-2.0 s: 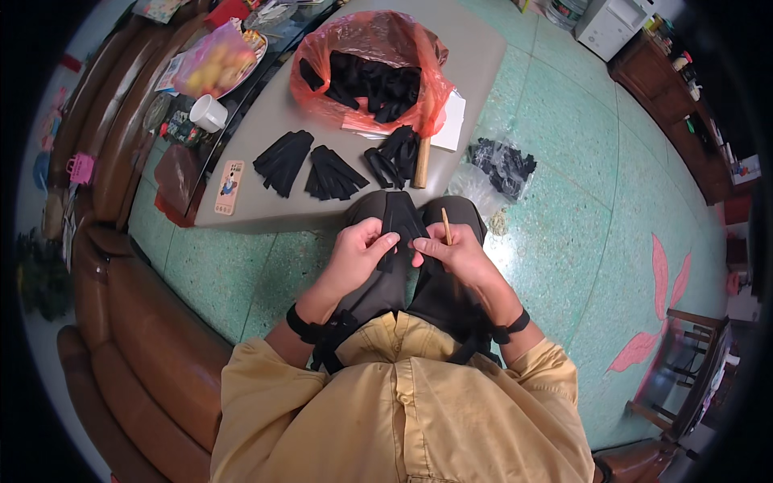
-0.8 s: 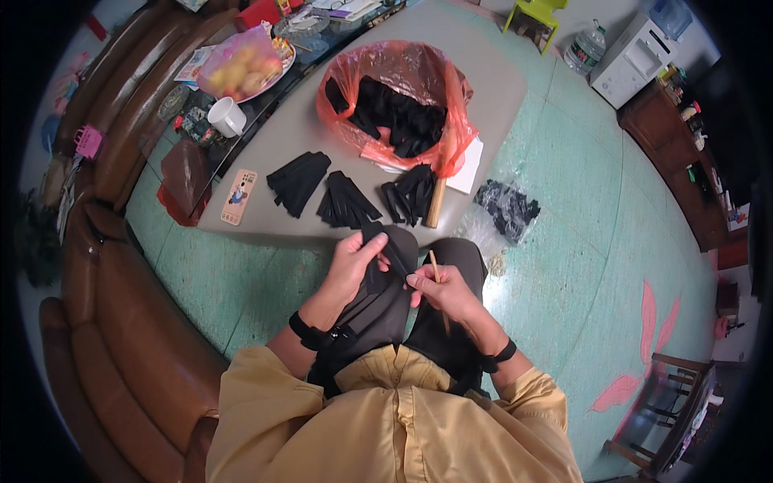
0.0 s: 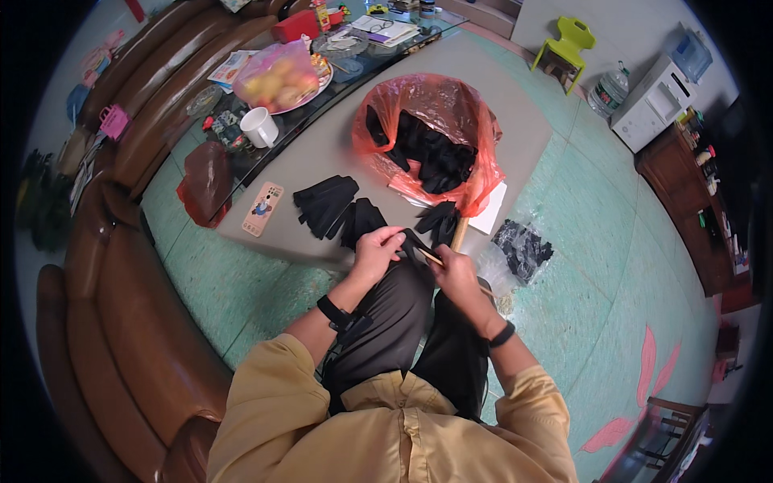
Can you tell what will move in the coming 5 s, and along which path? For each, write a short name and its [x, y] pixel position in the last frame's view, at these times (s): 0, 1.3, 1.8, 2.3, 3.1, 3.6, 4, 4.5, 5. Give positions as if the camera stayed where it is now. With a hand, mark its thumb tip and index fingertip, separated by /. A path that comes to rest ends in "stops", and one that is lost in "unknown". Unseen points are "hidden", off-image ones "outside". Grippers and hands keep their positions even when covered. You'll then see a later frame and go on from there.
black fabric strip: [417, 245] [444, 278] [462, 293] [464, 284] [462, 289] [458, 299] [463, 290] [464, 298] [451, 301]
thin wooden stick: [455, 272] [479, 320] [486, 329] [478, 317] [482, 323] [466, 330] [473, 321] [482, 336] [465, 333]
left hand: [403, 237]/[404, 229] [426, 267]/[427, 259] [430, 280]/[436, 274] [438, 275]/[442, 273] [433, 280]/[440, 272] [436, 286]/[441, 281] [431, 272]/[436, 272] [438, 282]/[441, 281] [440, 288]/[442, 286]
right hand: [433, 262]/[439, 257] [455, 295]/[464, 296] [456, 306]/[463, 305] [458, 298]/[461, 305] [457, 302]/[463, 305] [449, 313]/[456, 319] [457, 305]/[467, 309] [457, 309]/[466, 312] [448, 317]/[458, 320]

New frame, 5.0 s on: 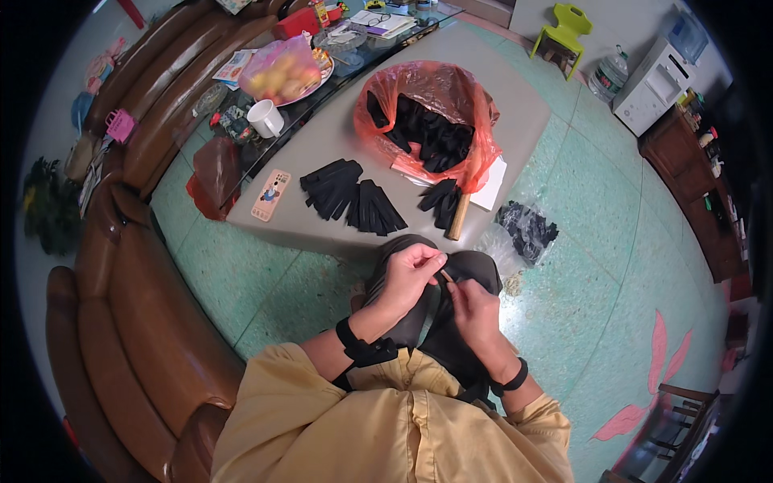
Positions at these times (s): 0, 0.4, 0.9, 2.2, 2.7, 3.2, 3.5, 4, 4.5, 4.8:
black fabric strip: [452, 269] [456, 263] [456, 262] [462, 279] [454, 280] [451, 286] [456, 289] [454, 294] stops
thin wooden stick: [469, 303] [485, 304] [490, 301] [490, 288] [483, 286] [494, 281] [496, 288] [489, 288] [493, 287] [497, 290]
left hand: [441, 258]/[444, 257] [438, 258]/[442, 254] [441, 251]/[447, 249] [456, 282]/[457, 258] [447, 274]/[451, 261] [436, 279]/[449, 269] [441, 280]/[459, 271] [455, 280]/[453, 272] stops
right hand: [451, 288]/[461, 291] [457, 281]/[468, 284] [456, 274]/[468, 280] [477, 261]/[478, 262] [467, 263]/[466, 267] [472, 272]/[470, 276] [474, 279]/[470, 276] [470, 278]/[465, 275] [469, 280]/[468, 274] [470, 282]/[471, 274]

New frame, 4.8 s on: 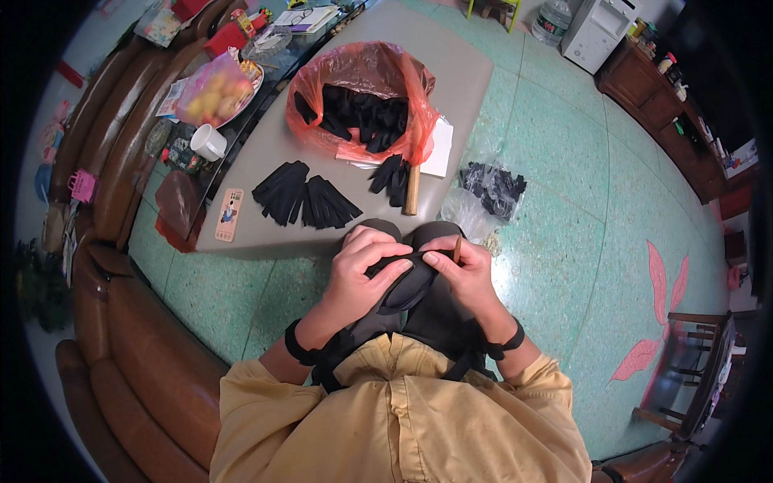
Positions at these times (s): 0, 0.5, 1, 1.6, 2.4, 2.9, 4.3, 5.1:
thin wooden stick: [457, 257] [455, 265] [447, 269] [440, 276] [460, 242] [441, 260] [443, 259] [468, 288]
left hand: [406, 262]/[404, 250] [399, 264]/[403, 252] [396, 261]/[391, 247] [396, 251]/[394, 239] [394, 262]/[392, 268] [397, 247]/[401, 242] [395, 251]/[397, 249] [392, 280]/[401, 276]
right hand: [425, 255]/[426, 246] [425, 270]/[422, 258] [422, 272]/[421, 257] [415, 271]/[417, 262] [425, 240]/[428, 239] [414, 262]/[411, 249] [421, 257]/[419, 250] [438, 293]/[430, 285]

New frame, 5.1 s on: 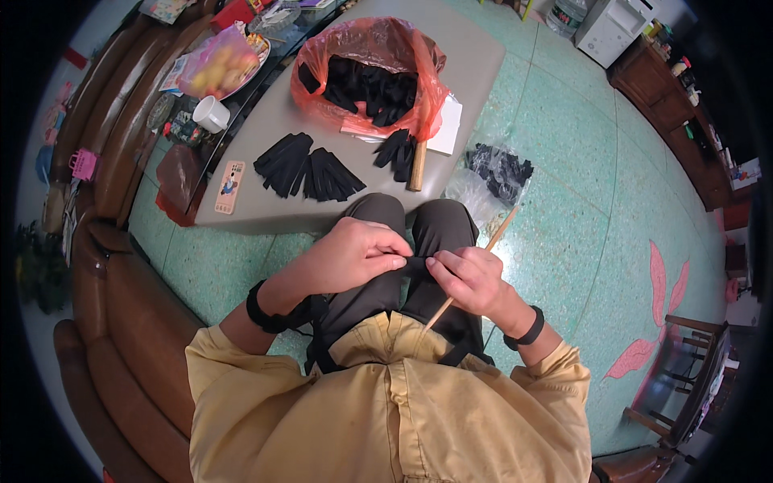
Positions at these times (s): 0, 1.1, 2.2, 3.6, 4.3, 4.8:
black fabric strip: [415, 264] [421, 271] [440, 259] [429, 256] [411, 255] [408, 278]
left hand: [393, 255]/[403, 251] [401, 266]/[408, 260] [412, 260]/[419, 249] [419, 249]/[427, 242] [427, 253]/[417, 251] [412, 262]/[407, 255]
right hand: [440, 271]/[433, 262] [446, 281]/[441, 278] [458, 268]/[467, 258] [448, 257]/[450, 260] [436, 256]/[441, 262] [436, 265]/[436, 264]

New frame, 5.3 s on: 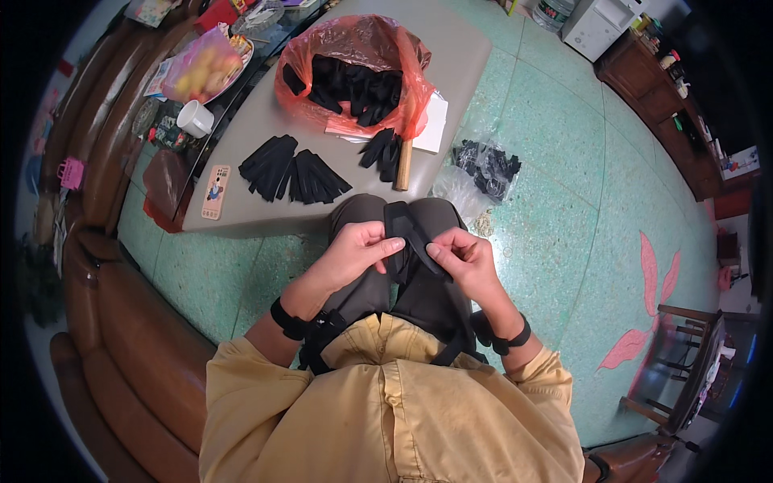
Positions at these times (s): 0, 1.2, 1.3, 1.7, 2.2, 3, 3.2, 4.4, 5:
black fabric strip: [408, 238] [418, 229] [419, 229] [408, 215] [405, 227] [421, 239] [421, 236] [414, 235] [408, 242]
thin wooden stick: [461, 252] [468, 218] [459, 223] [471, 216] [455, 245] [462, 238] [463, 242] [456, 239] [452, 234]
left hand: [401, 239]/[400, 244] [412, 241]/[409, 236] [412, 241]/[411, 236] [397, 221]/[397, 216] [398, 236]/[402, 232] [406, 232]/[413, 229] [410, 243]/[413, 236] [411, 241]/[401, 235] [410, 251]/[410, 254]
right hand: [437, 248]/[433, 247] [434, 219]/[425, 210] [428, 223]/[420, 213] [430, 223]/[432, 210] [425, 248]/[419, 236] [425, 235]/[427, 232] [426, 236]/[429, 237] [421, 240]/[427, 223] [416, 230]/[415, 229]

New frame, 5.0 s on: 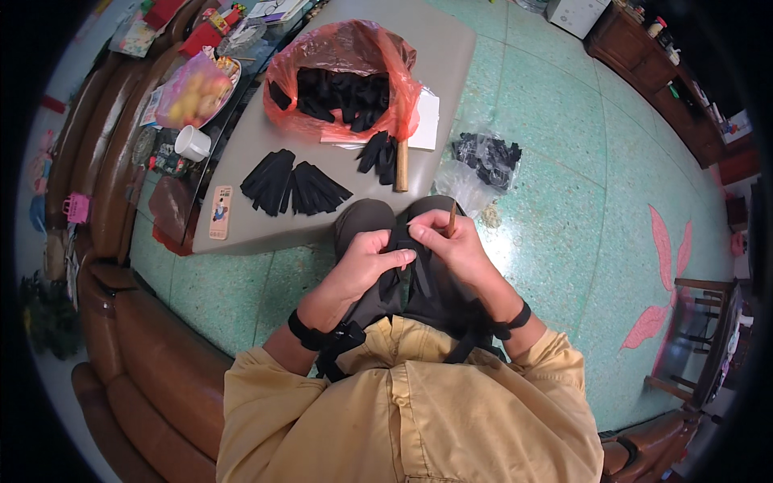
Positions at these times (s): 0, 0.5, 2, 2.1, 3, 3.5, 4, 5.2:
black fabric strip: [407, 244] [413, 246] [405, 241] [408, 247] [405, 233] [402, 244] [398, 240] [390, 237]
thin wooden stick: [451, 232] [455, 261] [456, 256] [458, 257] [446, 255] [448, 261] [464, 251] [450, 254]
right hand: [414, 231]/[413, 231] [425, 263]/[431, 268] [425, 254]/[424, 259] [427, 254]/[426, 260] [420, 249]/[426, 245] [425, 258]/[430, 253] [428, 256]/[426, 258] [418, 258]/[428, 260]

